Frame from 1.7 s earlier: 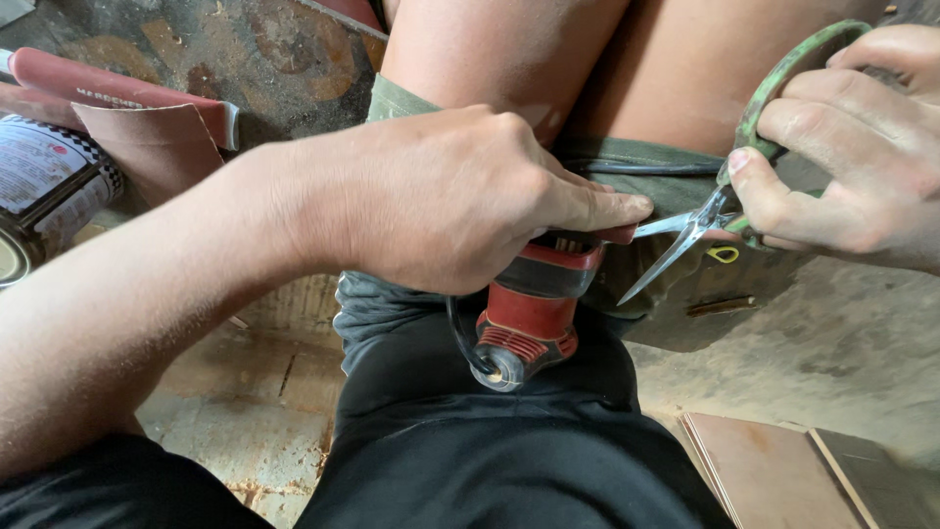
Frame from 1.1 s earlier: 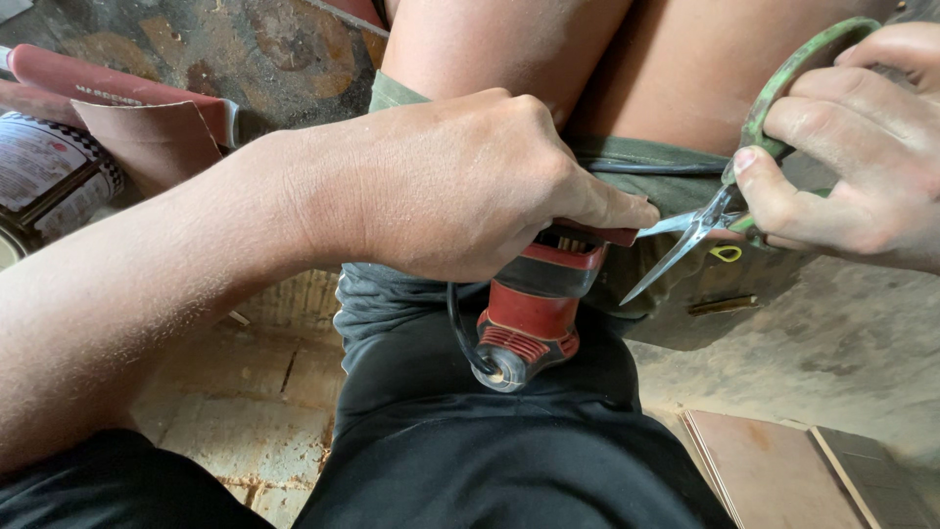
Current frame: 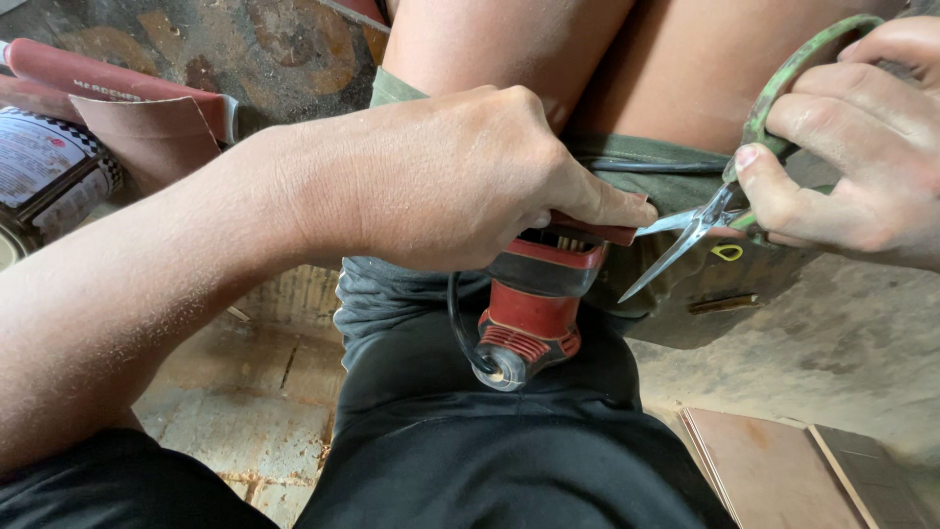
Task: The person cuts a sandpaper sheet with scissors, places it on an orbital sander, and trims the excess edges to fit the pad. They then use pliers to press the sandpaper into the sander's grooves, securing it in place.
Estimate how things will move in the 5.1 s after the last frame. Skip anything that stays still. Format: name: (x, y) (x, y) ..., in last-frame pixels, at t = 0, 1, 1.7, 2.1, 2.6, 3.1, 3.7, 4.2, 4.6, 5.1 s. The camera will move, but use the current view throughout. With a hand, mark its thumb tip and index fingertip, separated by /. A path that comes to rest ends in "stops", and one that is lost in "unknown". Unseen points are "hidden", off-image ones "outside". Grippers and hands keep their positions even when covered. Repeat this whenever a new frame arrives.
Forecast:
green-handled scissors: (731, 195) (724, 187) (722, 177) (726, 178) (726, 177) (727, 177) (729, 181) (830, 240) (752, 289) (632, 283)
red and black orbital sander: (538, 291) (534, 291) (532, 285) (536, 289) (539, 294) (546, 298) (553, 306) (558, 313) (556, 298) (572, 302)
reddish sandpaper sheet: (605, 231) (586, 227) (584, 216) (599, 213) (609, 211) (615, 212) (621, 216) (642, 225) (589, 220) (583, 205)
left hand: (519, 222)/(648, 214) (535, 256)/(637, 228) (525, 243)/(634, 207) (527, 236)/(631, 186) (534, 253)/(610, 177) (522, 265)/(600, 166) (561, 258)/(615, 172) (561, 258)/(632, 175) (461, 214)/(592, 140) (429, 286)/(590, 155)
right hand: (746, 197)/(753, 163) (738, 179)/(739, 163) (739, 159)/(739, 150) (737, 164)/(738, 150) (743, 156)/(743, 153) (748, 154)/(744, 150) (747, 157)/(744, 150) (829, 313)/(853, 179) (698, 326)/(745, 251) (613, 272)/(638, 240)

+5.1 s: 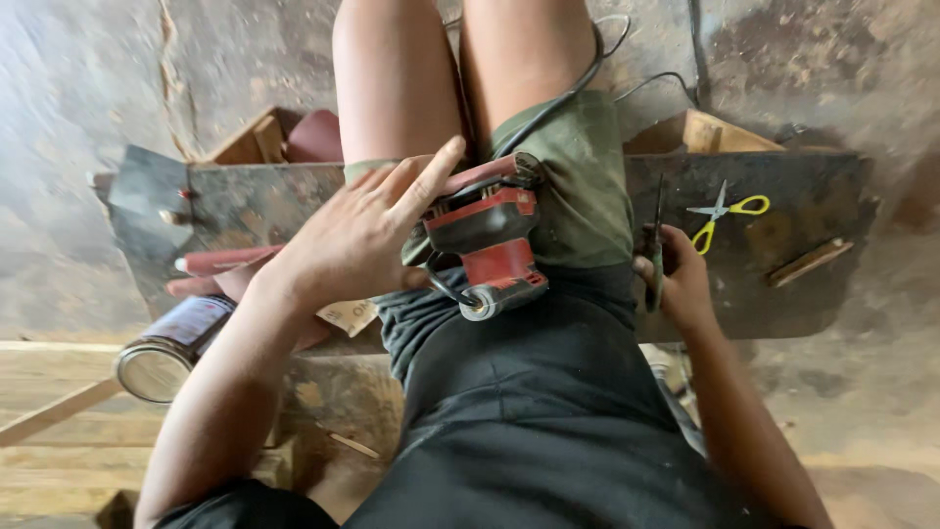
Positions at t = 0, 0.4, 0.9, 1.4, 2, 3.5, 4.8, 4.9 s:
green-handled scissors: (655, 257) (638, 277) (647, 247) (647, 247) hidden hidden (663, 263) (671, 258)
red and black orbital sander: (489, 238) (504, 229) (533, 215) (539, 205) (380, 225) (371, 191) (335, 132) (339, 122)
reddish sandpaper sheet: (477, 175) (492, 166) (489, 162) (481, 285) (404, 289) (394, 256) (342, 168) (344, 162)
left hand: (419, 289)/(454, 140) (457, 267)/(500, 124) (516, 254)/(483, 123) (440, 317)/(402, 190) (427, 299)/(388, 236) (383, 262)/(332, 206) (291, 160)/(282, 123) (286, 156)/(280, 121)
right hand: (626, 253)/(642, 219) (634, 279)/(633, 234) (526, 306)/(586, 207) (611, 205)/(553, 100) (378, 190)/(348, 154) (428, 275)/(448, 252) (655, 260)/(657, 234) (646, 256)/(643, 233)

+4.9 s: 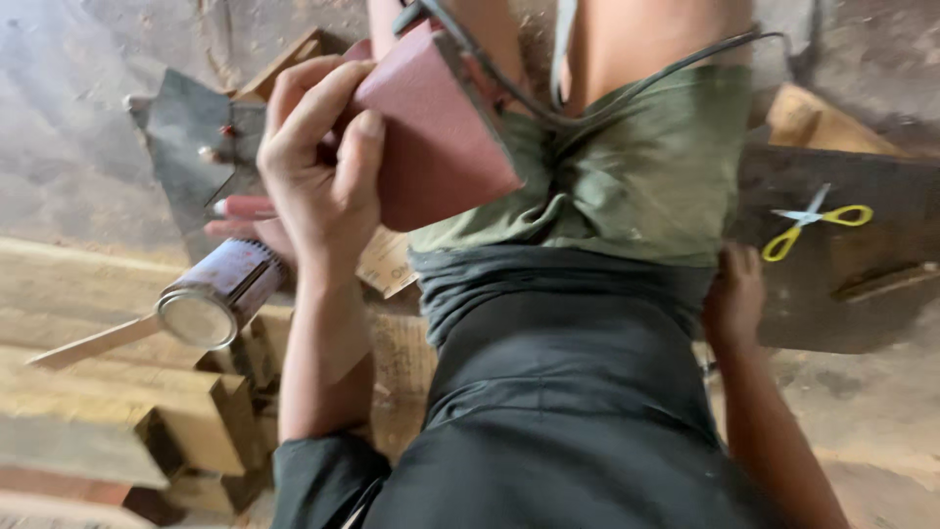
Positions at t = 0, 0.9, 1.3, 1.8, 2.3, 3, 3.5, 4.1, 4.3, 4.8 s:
green-handled scissors: (739, 256) (806, 230) (685, 316) (656, 290) (675, 286) (634, 297) (600, 276) (590, 299) (545, 299) (537, 288)
red and black orbital sander: (441, 91) (468, 150) (447, 165) (426, 173) (434, 170) (422, 169) (401, 164) (405, 161) (395, 165) (379, 170)
reddish sandpaper sheet: (433, 135) (463, 226) (442, 245) (421, 259) (429, 260) (420, 259) (389, 249) (395, 246) (376, 248) (357, 249)
left hand: (365, 118)/(360, 74) (461, 236)/(450, 190) (480, 277)/(429, 213) (466, 282)/(409, 226) (468, 288)/(411, 232) (461, 283)/(399, 230) (430, 280)/(378, 214) (435, 277)/(384, 214) (414, 279)/(367, 209) (390, 281)/(343, 201)
right hand: (718, 254)/(720, 229) (778, 258)/(781, 232) (744, 360)/(653, 314) (681, 291)/(619, 313) (701, 280)/(648, 312) (623, 306)/(595, 323) (603, 298)/(561, 282) (588, 363)/(575, 290) (536, 366)/(521, 278) (532, 350)/(510, 264)

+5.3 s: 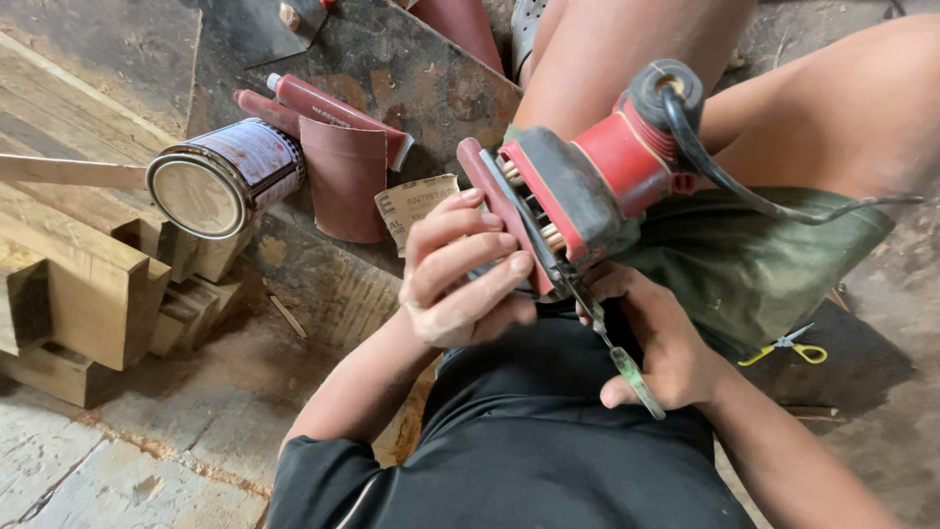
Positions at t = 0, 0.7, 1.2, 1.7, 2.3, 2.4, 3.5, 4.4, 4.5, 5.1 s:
green-handled scissors: (602, 332) (601, 334) (597, 335) (610, 332) (614, 351) (613, 350) (688, 236) hidden hidden (614, 270)
red and black orbital sander: (592, 179) (593, 178) (587, 187) (606, 164) (654, 200) (656, 197) (701, 250) (689, 306) (682, 321) (660, 317)
reddish sandpaper sheet: (502, 213) (497, 206) (491, 209) (515, 202) (562, 206) (563, 204) hidden (763, 268) (761, 294) (718, 275)
left hand: (550, 315)/(527, 257) (544, 287)/(526, 258) (544, 291)/(518, 256) (553, 272)/(533, 213) (566, 276)/(585, 224) (562, 275)/(586, 223) (643, 255)/(757, 212) (630, 267)/(740, 300) (641, 294)/(736, 340) (613, 272)/(681, 228)
right hand: (606, 405)/(590, 307) (610, 411)/(589, 306) (614, 408)/(581, 309) (656, 415)/(564, 338) (798, 367)/(791, 326) (904, 362)/(899, 307) (702, 248)/(727, 259) (774, 323)/(888, 237) (716, 339)/(856, 240) (665, 331)/(723, 232)

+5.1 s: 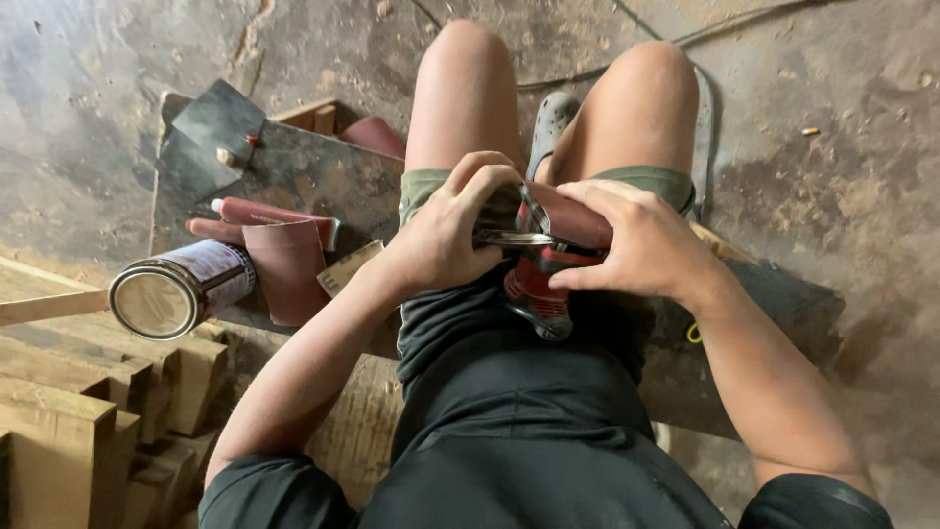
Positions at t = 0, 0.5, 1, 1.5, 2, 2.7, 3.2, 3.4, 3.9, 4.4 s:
green-handled scissors: (492, 238) (495, 224) (478, 229) (473, 230) (470, 220) (431, 207) (423, 216) (416, 228) (432, 222) (438, 239)
red and black orbital sander: (546, 267) (566, 247) (554, 251) (553, 247) (559, 247) (567, 247) (570, 248) (569, 248) (567, 249) (560, 231)
reddish sandpaper sheet: (570, 217) (571, 198) (552, 202) (554, 199) (560, 196) (612, 156) (620, 161) (621, 160) (622, 158) (547, 183)
left hand: (495, 243)/(521, 187) (498, 234)/(484, 219) (483, 243)/(466, 226) (473, 251)/(460, 235) (485, 238)/(471, 219) (457, 220)/(453, 208) (416, 248)/(425, 187) (401, 261)/(417, 197) (413, 266)/(430, 195) (416, 283)/(443, 210)
right hand: (559, 281)/(564, 189) (566, 262)/(568, 168) (550, 264)/(550, 178) (561, 260)/(548, 175) (561, 253)/(555, 173) (509, 201)/(499, 178) (521, 206)/(520, 190) (522, 205)/(517, 189) (520, 210)/(508, 183) (539, 231)/(518, 175)

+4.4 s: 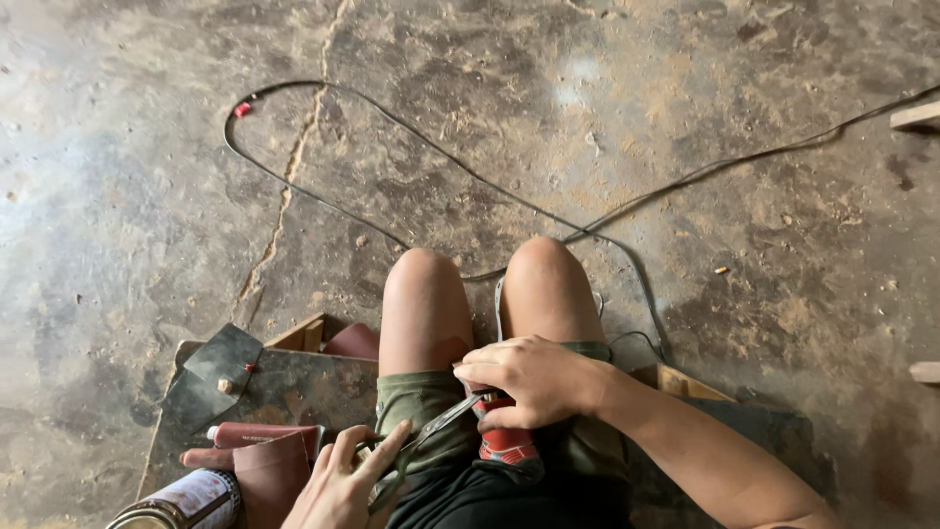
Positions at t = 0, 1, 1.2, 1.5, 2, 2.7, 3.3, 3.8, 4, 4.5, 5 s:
green-handled scissors: (411, 444) (394, 414) (398, 416) (396, 422) (398, 412) (394, 409) (390, 376) (388, 368) (393, 377) (402, 385) (403, 385)
red and black orbital sander: (507, 420) (503, 414) (498, 420) (497, 422) (489, 420) (486, 419) (488, 411) (491, 409) (490, 421) stops
reddish sandpaper sheet: (488, 382) (487, 370) (480, 376) (487, 381) (479, 378) (480, 378) (473, 363) (471, 362) (473, 374) (485, 378) (490, 385)
left hand: (396, 492)/(411, 417) (390, 441)/(402, 388) (386, 447)/(396, 397) (387, 454)/(398, 401) (384, 445)/(400, 393) (385, 431)/(401, 385) (376, 399)/(395, 357) (380, 390)/(398, 352) (380, 398)/(397, 368) (387, 408)/(405, 368) (386, 410)/(404, 368)
right hand: (489, 424)/(464, 379) (485, 393)/(460, 361) (486, 385)/(469, 380) (500, 391)/(478, 369) (499, 387)/(474, 371) (506, 399)/(473, 369) (490, 387)/(467, 363) (487, 387)/(466, 364) (498, 391)/(473, 372) (509, 389)/(484, 375) (530, 395)/(486, 379)

